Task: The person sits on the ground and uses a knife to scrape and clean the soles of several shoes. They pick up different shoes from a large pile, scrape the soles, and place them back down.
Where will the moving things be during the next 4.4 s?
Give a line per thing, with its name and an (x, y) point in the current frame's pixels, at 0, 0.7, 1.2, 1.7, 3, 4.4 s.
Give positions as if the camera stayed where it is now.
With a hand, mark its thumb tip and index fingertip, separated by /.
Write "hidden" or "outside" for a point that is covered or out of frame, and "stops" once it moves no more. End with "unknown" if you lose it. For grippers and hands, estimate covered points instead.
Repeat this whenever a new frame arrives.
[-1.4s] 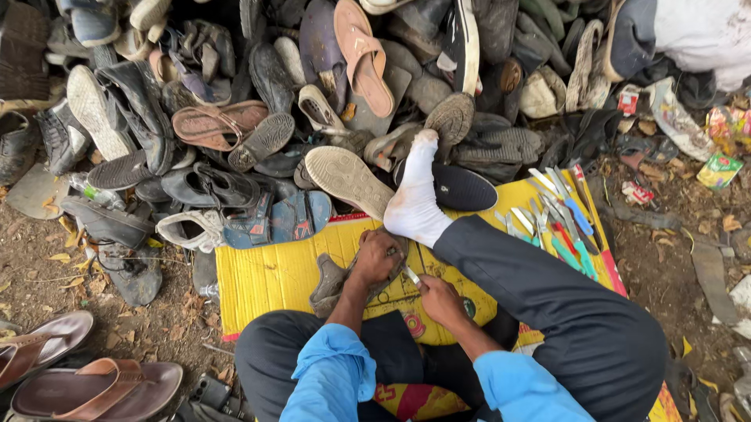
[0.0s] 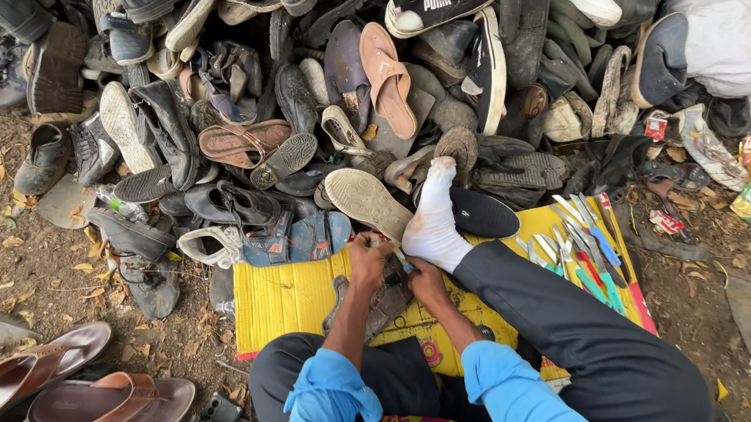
blue-handled knife: (405, 264) (404, 274) (388, 309) (416, 291) (403, 310) (384, 290)
left hand: (392, 245)/(381, 237) (386, 243)/(374, 241) (365, 225)/(362, 224) (363, 305)/(352, 301) (392, 302)/(381, 301) (369, 287)/(359, 280)
right hand: (411, 272)/(405, 260) (407, 279)/(405, 266) (394, 315)/(386, 302) (422, 310)/(420, 294) (408, 317)/(405, 305) (387, 297)/(383, 286)

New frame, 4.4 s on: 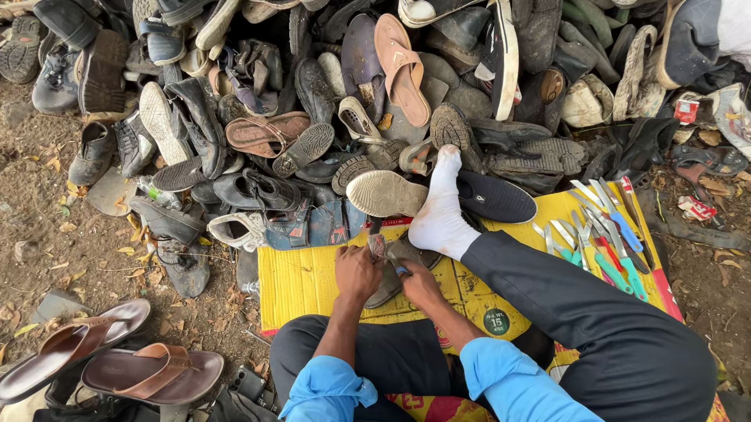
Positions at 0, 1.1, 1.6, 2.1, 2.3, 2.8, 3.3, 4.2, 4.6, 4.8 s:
blue-handled knife: (399, 267) (398, 279) (433, 272) (469, 260) (462, 255) (465, 248) (458, 267) (483, 253) (459, 269) (448, 285)
gray-brown sandal: (393, 267) (392, 279) (392, 279) (415, 272) (393, 309) outside hidden hidden hidden hidden
blue strapped sandal: (315, 224) (315, 224) (315, 224) (315, 224) (315, 224) (315, 224) (317, 221) (404, 275) stops
left hand: (383, 262)/(374, 255) (239, 268)/(239, 268) (226, 373)/(180, 377) (414, 301)/(392, 255) (388, 340)/(376, 284) outside (313, 225)/(293, 200) (395, 276)/(378, 254) (403, 266)/(379, 247) (409, 285)/(382, 252)
right hand: (402, 274)/(399, 265) (402, 293)/(401, 276) (435, 289)/(435, 272) (468, 279)/(467, 263) (463, 274)/(462, 256) (464, 266)/(467, 250) (460, 285)/(459, 270) (481, 275)/(482, 253) (461, 290)/(459, 273) (450, 298)/(448, 285)

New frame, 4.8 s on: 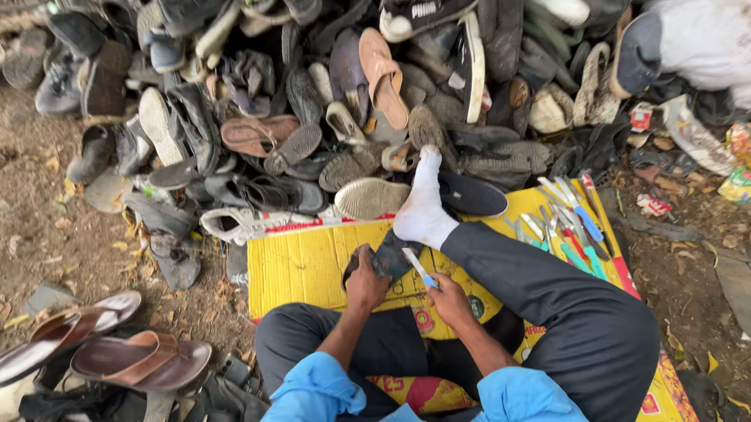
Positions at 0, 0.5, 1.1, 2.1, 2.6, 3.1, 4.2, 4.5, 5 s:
blue-handled knife: (424, 274) (400, 277) (397, 290) (404, 273) (389, 268) (390, 262) (380, 278) (400, 266) (425, 269)
left hand: (388, 275)/(362, 244) (385, 273)/(372, 244) (380, 266)/(367, 249) (362, 253)/(344, 235) (362, 241)/(347, 229) (373, 256)/(365, 227) (359, 244)/(349, 231) (247, 246)/(208, 246) (331, 321)/(317, 303)
right hand: (426, 285)/(424, 274) (403, 282)/(399, 282) (401, 299)/(401, 292) (410, 282)/(407, 274) (392, 274)/(388, 264) (388, 267)/(386, 258) (382, 283)/(380, 269) (406, 276)/(402, 260) (426, 279)/(429, 265)

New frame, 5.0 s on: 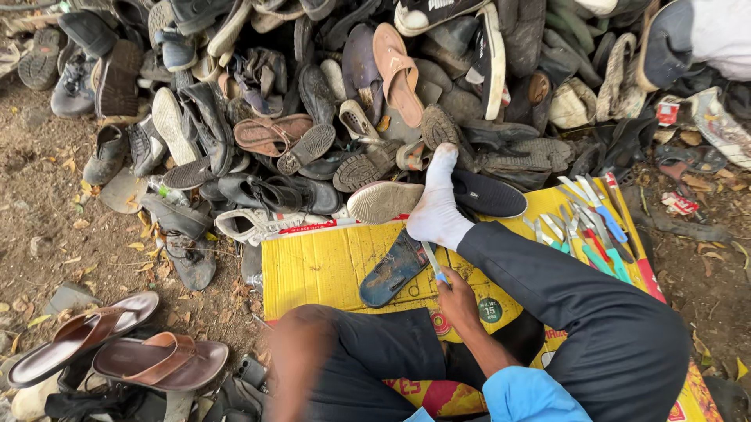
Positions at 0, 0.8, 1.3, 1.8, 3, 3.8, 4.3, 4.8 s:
blue-handled knife: (438, 271) (448, 268) (459, 273) (454, 267) (439, 271) (427, 277) (448, 272) (425, 252)
blue strapped sandal: (394, 270) (394, 267) (395, 270) (395, 266) (403, 269) (401, 269) (408, 261) (397, 265)
left hand: (344, 325)/(329, 307) (415, 274)/(409, 261) (428, 259)/(425, 252) (418, 257)/(428, 244) (424, 252)/(420, 246) (419, 248)/(415, 241) (407, 236)/(400, 223) (398, 232)/(396, 226)
right hand: (438, 282)/(442, 267) (455, 279)/(453, 266) (470, 283)/(464, 270) (462, 275)/(454, 266) (447, 278)/(441, 268) (439, 285)/(433, 276) (455, 288)/(455, 268) (426, 261)/(427, 249)

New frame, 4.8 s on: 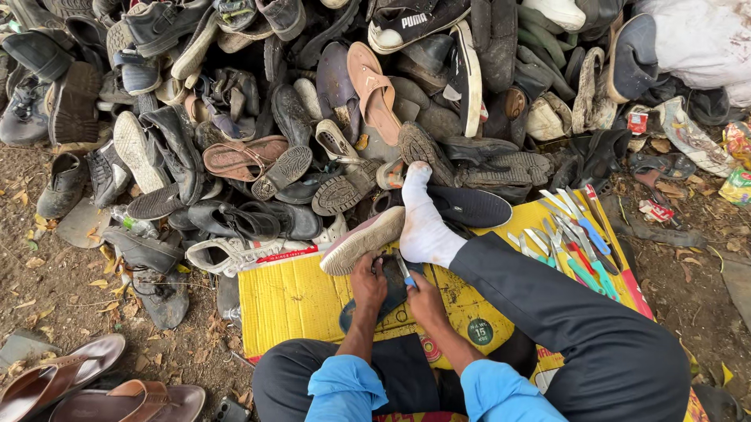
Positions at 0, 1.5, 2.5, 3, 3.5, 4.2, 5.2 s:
blue-handled knife: (407, 277) (391, 275) (395, 284) (382, 301) (413, 303) (435, 285) (666, 309)
blue strapped sandal: (379, 293) (376, 287) (381, 290) (386, 293) (381, 301) (392, 293) (574, 301)
pink shoe with beige sole: (363, 240) (363, 240) (363, 240) (363, 240) (363, 240) (363, 240) (380, 249)
left hand: (379, 259)/(377, 252) (368, 252)/(367, 252) (381, 263)/(376, 260) (369, 258)/(364, 257) (204, 311)/(194, 299) (395, 328)/(374, 297) (388, 285)/(356, 264)
right hand: (409, 286)/(409, 273) (393, 278)/(394, 274) (398, 294)/(395, 280) (384, 305)/(378, 291) (426, 319)/(421, 303) (442, 304)/(436, 289) (485, 248)/(484, 253)

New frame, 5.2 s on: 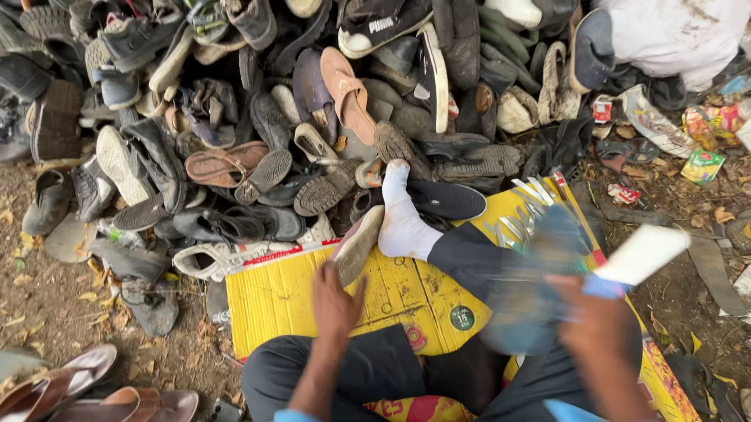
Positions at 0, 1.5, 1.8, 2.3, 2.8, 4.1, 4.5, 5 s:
blue-handled knife: (610, 279) (438, 273) (442, 280) (441, 290) (429, 318) (390, 269) (388, 275) (387, 281)
pink shoe with beige sole: (357, 246) (267, 126) stops
small dark shoe with brown treaded sole: (325, 189) (323, 222) (372, 267) (377, 275) (369, 269) (373, 261) (373, 262) (379, 264)
left hand: (364, 278)/(334, 261) (315, 236)/(316, 250) (390, 290)/(395, 294) (367, 289)/(365, 289) (372, 279)/(362, 257) (378, 278)/(367, 245) (379, 277)/(371, 252) (378, 274)/(362, 260)
right hand: (450, 236)/(451, 242) (434, 281)/(437, 296) (437, 287)/(443, 306) (441, 304)/(445, 304) (436, 333)/(437, 324) (392, 276)/(398, 276) (397, 287)/(400, 281) (391, 288)/(394, 300)

